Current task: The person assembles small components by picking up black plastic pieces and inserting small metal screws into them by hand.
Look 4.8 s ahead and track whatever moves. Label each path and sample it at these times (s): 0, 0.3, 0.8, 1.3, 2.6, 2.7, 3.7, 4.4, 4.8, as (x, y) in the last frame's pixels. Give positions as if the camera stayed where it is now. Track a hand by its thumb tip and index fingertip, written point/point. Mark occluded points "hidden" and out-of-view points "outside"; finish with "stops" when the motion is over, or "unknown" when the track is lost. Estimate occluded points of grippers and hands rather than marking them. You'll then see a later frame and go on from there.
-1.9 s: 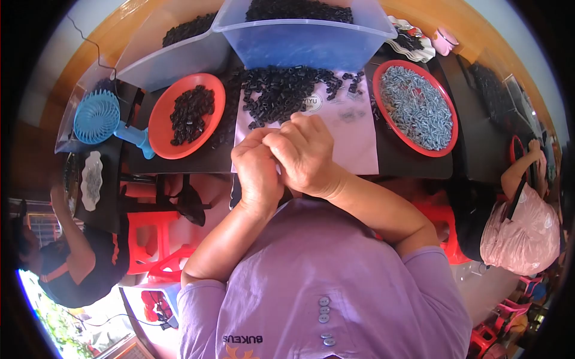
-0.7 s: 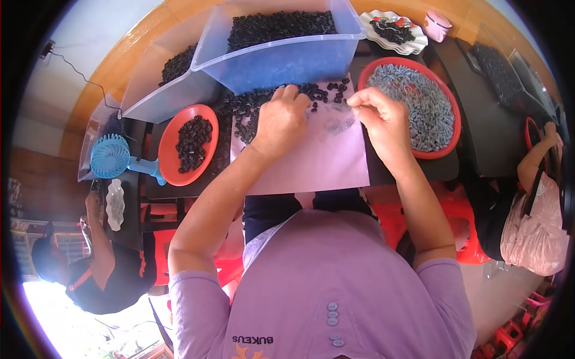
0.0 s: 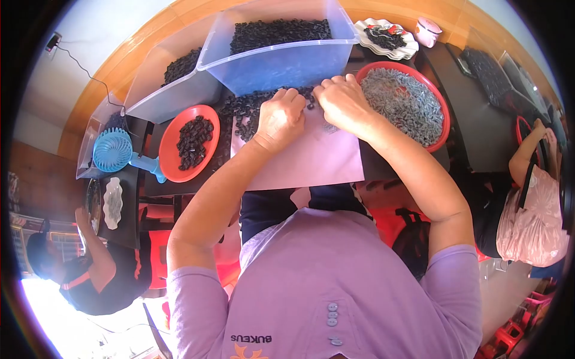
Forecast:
small black plastic piece: hidden hidden hidden hidden (302, 141) (302, 143) (285, 147) (256, 150) (249, 149)
left hand: (298, 109)/(301, 107) (288, 112)/(287, 106) (306, 110)/(304, 105) (304, 115)/(303, 113) (299, 145)/(303, 143) (299, 145)/(303, 144) (283, 145)/(290, 148) (252, 154)/(260, 153) (245, 152)/(254, 151)
right hand: (326, 100)/(323, 97) (317, 102)/(311, 99) (331, 93)/(326, 89) (335, 100)/(332, 94) (344, 104)/(336, 100) (339, 108)/(332, 104) (287, 139)/(285, 133) (282, 138)/(272, 137) (279, 147)/(270, 145)

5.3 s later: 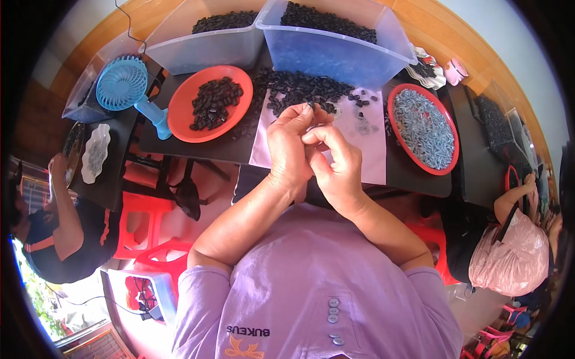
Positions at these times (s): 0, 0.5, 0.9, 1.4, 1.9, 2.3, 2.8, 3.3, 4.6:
small black plastic piece: (311, 105) (324, 123) (326, 128) (324, 130) (326, 130) hidden hidden hidden hidden
left hand: (305, 107)/(317, 110) (319, 125)/(323, 126) (322, 130)/(325, 132) (322, 131)/(325, 135) (324, 133)/(325, 136) (324, 134)/(322, 140) (322, 136)/(322, 141) (303, 137)/(310, 128) (332, 136)/(333, 126)
right hand: (310, 148)/(310, 140) (332, 119)/(332, 111) (332, 120)/(330, 112) (332, 122)/(324, 121) (337, 124)/(327, 119) (325, 136)/(322, 134) (321, 137)/(315, 132) (301, 144)/(302, 129) (345, 130)/(347, 121)

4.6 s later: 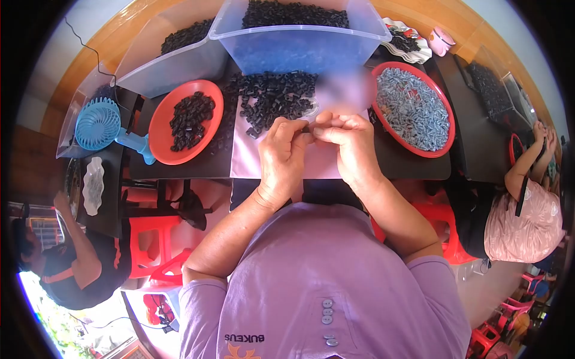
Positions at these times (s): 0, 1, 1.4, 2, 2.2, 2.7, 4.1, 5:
small black plastic piece: (306, 129) (308, 142) (306, 154) (302, 176) (301, 160) (307, 135) (311, 139) (313, 148)
left hand: (307, 136)/(305, 126) (300, 147)/(304, 139) (302, 187)/(302, 180) (301, 183)/(299, 176) (303, 167)/(298, 159) (301, 130)/(303, 133) (312, 143)/(313, 145) (314, 151)/(314, 152)
right hand: (318, 128)/(318, 118) (346, 114)/(341, 109) (335, 151)/(335, 146) (334, 145)/(330, 139) (331, 144)/(328, 140) (326, 136)/(325, 127) (313, 130)/(309, 122) (306, 134)/(305, 126)

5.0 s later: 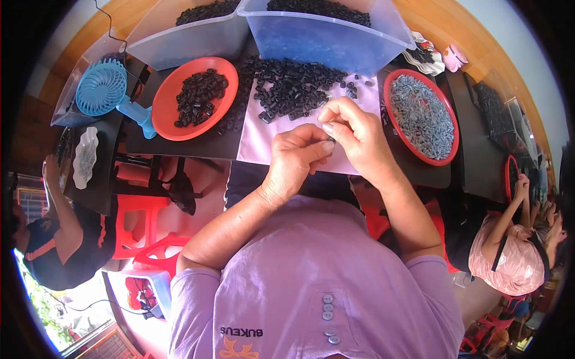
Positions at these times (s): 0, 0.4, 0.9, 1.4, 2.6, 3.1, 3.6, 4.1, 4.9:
small black plastic piece: (331, 140) (325, 129) (320, 133) (312, 138) (280, 90) (286, 97) (303, 117) (306, 120) (311, 129)
small metal screw: hidden hidden hidden hidden hidden hidden (305, 109) (307, 115) (311, 124)
left hand: (330, 143)/(329, 144) (322, 130)/(325, 133) (315, 129)/(320, 131) (305, 139)/(310, 139) (273, 92)/(282, 93) (280, 101)/(288, 100) (297, 120)/(301, 120) (300, 123)/(304, 123) (310, 132)/(313, 132)
right hand: (326, 125)/(327, 117) (331, 131)/(331, 122) (324, 138)/(324, 129) (362, 79)/(362, 77) (284, 141)/(285, 137) (288, 150)/(286, 148) (312, 110)/(306, 99) (313, 111)/(306, 102) (320, 119)/(308, 116)

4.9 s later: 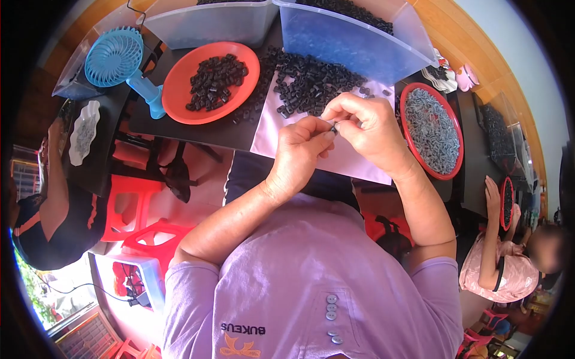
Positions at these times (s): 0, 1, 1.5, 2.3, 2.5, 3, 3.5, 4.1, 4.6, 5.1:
left hand: (332, 132)/(333, 133) (330, 134)/(333, 134) (332, 136)/(334, 135) (330, 131)/(333, 134) (328, 133)/(331, 136) (326, 133)/(331, 136) (327, 132)/(329, 138) (317, 134)/(323, 129) (311, 126)/(321, 121) (316, 125)/(324, 121)
right hand: (344, 121)/(334, 116) (345, 125)/(337, 120) (345, 120)/(340, 115) (344, 124)/(338, 122) (339, 129)/(334, 131) (343, 132)/(332, 131) (340, 132)/(329, 129) (319, 137)/(322, 121) (318, 132)/(324, 118) (322, 133)/(327, 117)

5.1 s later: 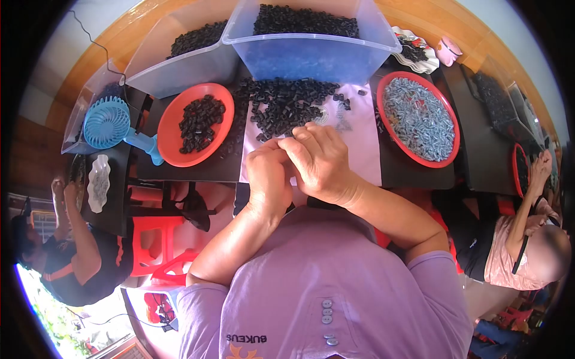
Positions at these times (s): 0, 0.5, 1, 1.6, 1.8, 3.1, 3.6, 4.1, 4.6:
small black plastic piece: hidden hidden hidden hidden hidden (304, 145) (310, 146) (310, 150) (316, 151)
left hand: (286, 148)/(294, 141) (286, 149)/(298, 144) (213, 111)/(210, 107) (305, 140)/(316, 146) (306, 145)/(316, 150) (307, 151)/(311, 144) (310, 153)/(313, 145) (309, 154)/(313, 152) (313, 153)/(321, 152)
right hand: (290, 155)/(289, 140) (291, 160)/(288, 144) (339, 91)/(330, 85) (314, 151)/(309, 140) (317, 152)/(312, 140) (351, 110)/(340, 108) (333, 130)/(322, 123) (315, 152)/(303, 144) (318, 157)/(316, 146)

